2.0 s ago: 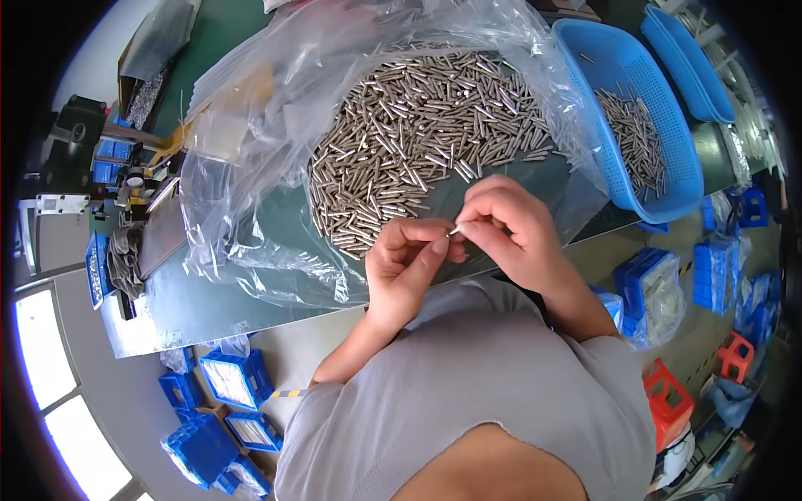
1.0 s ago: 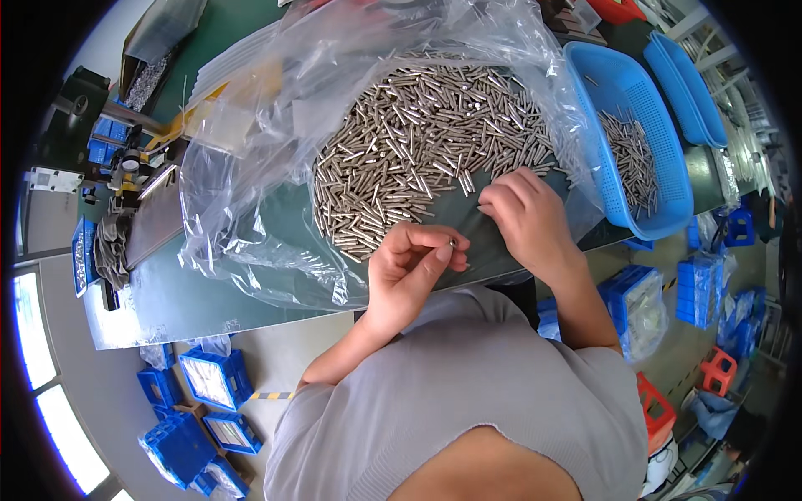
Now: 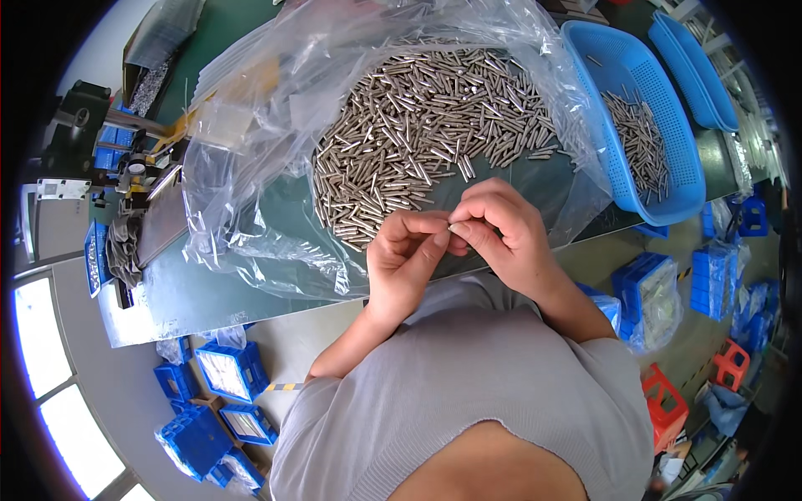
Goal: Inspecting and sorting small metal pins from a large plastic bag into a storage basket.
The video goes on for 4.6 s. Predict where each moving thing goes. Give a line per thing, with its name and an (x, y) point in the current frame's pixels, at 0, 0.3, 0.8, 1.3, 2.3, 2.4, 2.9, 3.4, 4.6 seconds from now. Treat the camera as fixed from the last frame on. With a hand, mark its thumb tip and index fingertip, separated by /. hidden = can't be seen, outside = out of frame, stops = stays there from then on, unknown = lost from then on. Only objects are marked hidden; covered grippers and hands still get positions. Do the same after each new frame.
small metal pin: (451, 225) (527, 193) hidden hidden hidden hidden hidden hidden hidden
small metal pin: hidden hidden hidden (473, 204) (476, 203) (469, 216) (449, 226) (630, 157) hidden
small metal pin: hidden hidden hidden hidden (475, 190) (475, 190) (475, 190) (475, 190) (462, 223)
right hand: (462, 223)/(463, 215) (549, 192)/(554, 188) (476, 181)/(478, 160) (487, 209)/(483, 199) (490, 208)/(491, 200) (487, 213)/(488, 207) (461, 225)/(457, 217) (627, 170)/(640, 164) (474, 217)/(478, 211)

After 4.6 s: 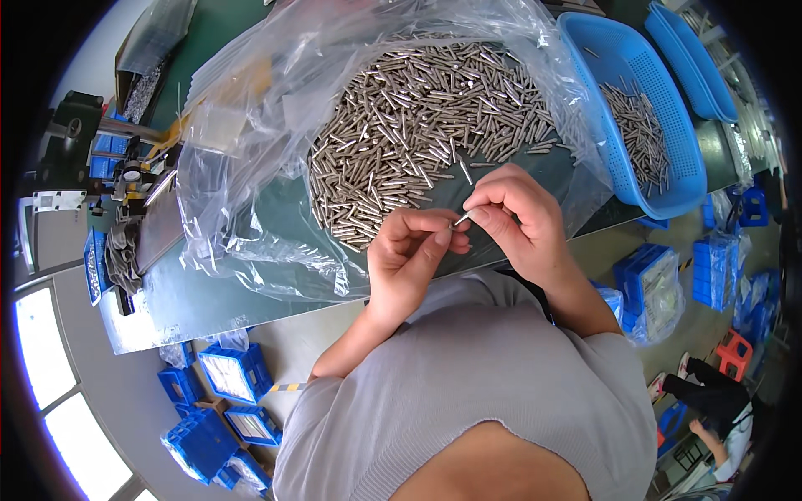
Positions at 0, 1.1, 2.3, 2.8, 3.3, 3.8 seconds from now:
small metal pin: (483, 173) (483, 173) (451, 219) (649, 139) hidden hidden
small metal pin: hidden hidden hidden hidden (462, 186) (464, 217)
right hand: (474, 213)/(478, 207) (508, 174)/(508, 158) (467, 214)/(466, 211) (630, 144)/(640, 130) (485, 186)/(484, 180) (485, 211)/(494, 204)

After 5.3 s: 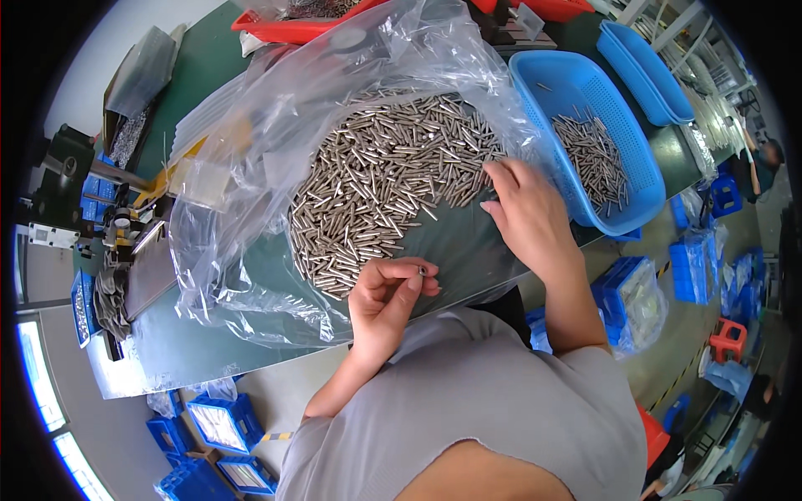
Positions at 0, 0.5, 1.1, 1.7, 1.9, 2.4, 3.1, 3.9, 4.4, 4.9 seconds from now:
small metal pin: hidden hidden (427, 247) (430, 263) (429, 263) (422, 266) (425, 267) hidden hidden hidden
small metal pin: hidden hidden hidden hidden hidden hidden hidden (463, 241) (446, 253) (423, 268)
right hand: (489, 206)/(488, 172) (446, 228)/(442, 200) (440, 244)/(438, 234) (446, 260)/(445, 251) (442, 261)/(443, 252) (433, 263)/(428, 252) (437, 264)/(436, 258) (501, 236)/(503, 225) (457, 254)/(458, 249) (437, 263)/(437, 259)

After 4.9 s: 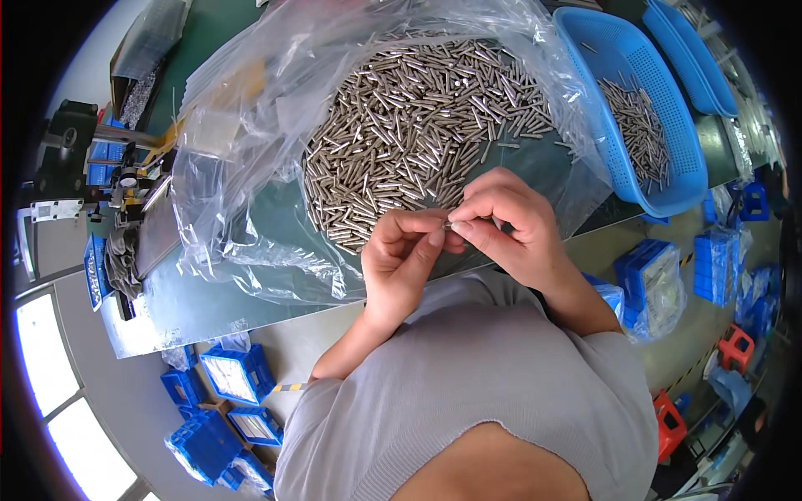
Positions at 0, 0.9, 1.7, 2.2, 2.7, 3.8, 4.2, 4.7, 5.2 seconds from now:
small metal pin: (491, 210) (491, 210) (457, 221) (448, 225) hidden hidden hidden hidden hidden
small metal pin: hidden hidden hidden hidden (492, 192) (455, 228) (453, 226) hidden hidden
right hand: (464, 220)/(465, 215) (636, 171)/(647, 161) (471, 219)/(475, 211) (458, 223)/(460, 216) (618, 160)/(630, 144) (463, 229)/(473, 220) (457, 224)/(464, 216) (634, 157)/(648, 149) (499, 197)/(509, 192)

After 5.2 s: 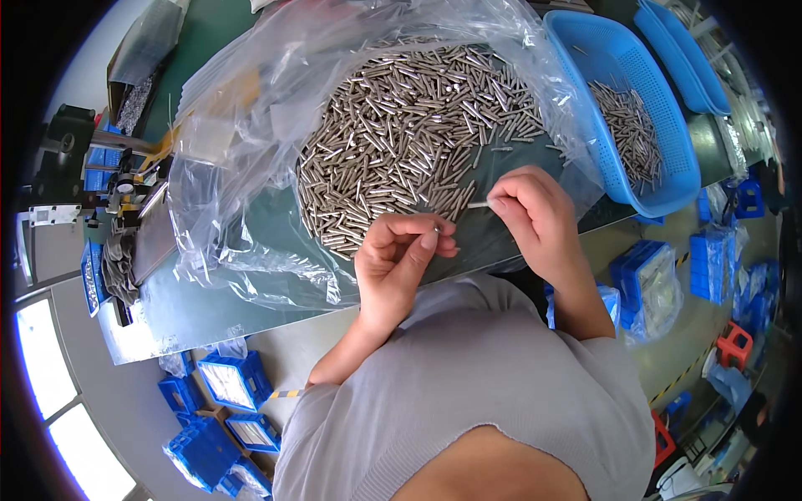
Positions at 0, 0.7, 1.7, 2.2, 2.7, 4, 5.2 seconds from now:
small metal ring gauge: (436, 229) (435, 237) (431, 229) (442, 230) (435, 229) (428, 223) (417, 229)
small metal pin: (479, 204) (441, 233) hidden hidden hidden hidden hidden
small metal pin: hidden hidden (459, 213) (452, 225) hidden (627, 142) hidden
left hand: (431, 235)/(431, 226) (432, 242)/(436, 230) (423, 236)/(423, 227) (434, 237)/(434, 226) (431, 235)/(428, 224) (424, 233)/(419, 223) (405, 229)/(409, 223)
right hand: (492, 200)/(502, 195) (445, 233)/(457, 223) (479, 213)/(477, 199) (469, 226)/(471, 214) (460, 240)/(442, 215) (633, 152)/(641, 144) (460, 218)/(467, 214)

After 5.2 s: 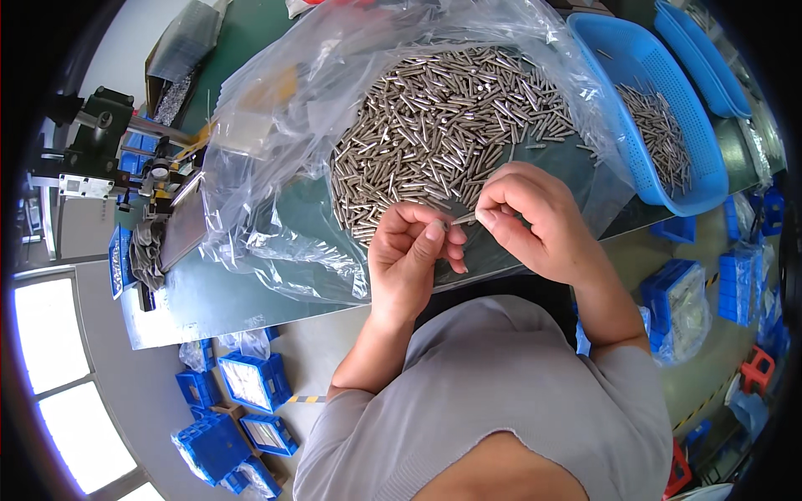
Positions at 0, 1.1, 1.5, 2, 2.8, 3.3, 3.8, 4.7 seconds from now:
small metal ring gauge: (445, 224) (438, 222) (426, 222) (427, 224) (440, 227) (448, 229) (417, 221) (450, 233)
small metal pin: (464, 219) (649, 129) hidden hidden hidden hidden hidden hidden
small metal pin: hidden hidden hidden (473, 233) (450, 222) (459, 224) hidden hidden
left hand: (433, 223)/(437, 217) (429, 225)/(432, 225) (414, 223)/(416, 220) (414, 224)/(417, 221) (429, 230)/(431, 223) (439, 230)/(437, 228) (406, 227)/(407, 220) (440, 236)/(437, 230)
right hand: (489, 213)/(496, 208) (657, 147)/(665, 139) (484, 225)/(483, 215) (487, 227)/(484, 216) (464, 220)/(465, 214) (488, 213)/(490, 208) (492, 215)/(488, 197) (462, 228)/(472, 220)

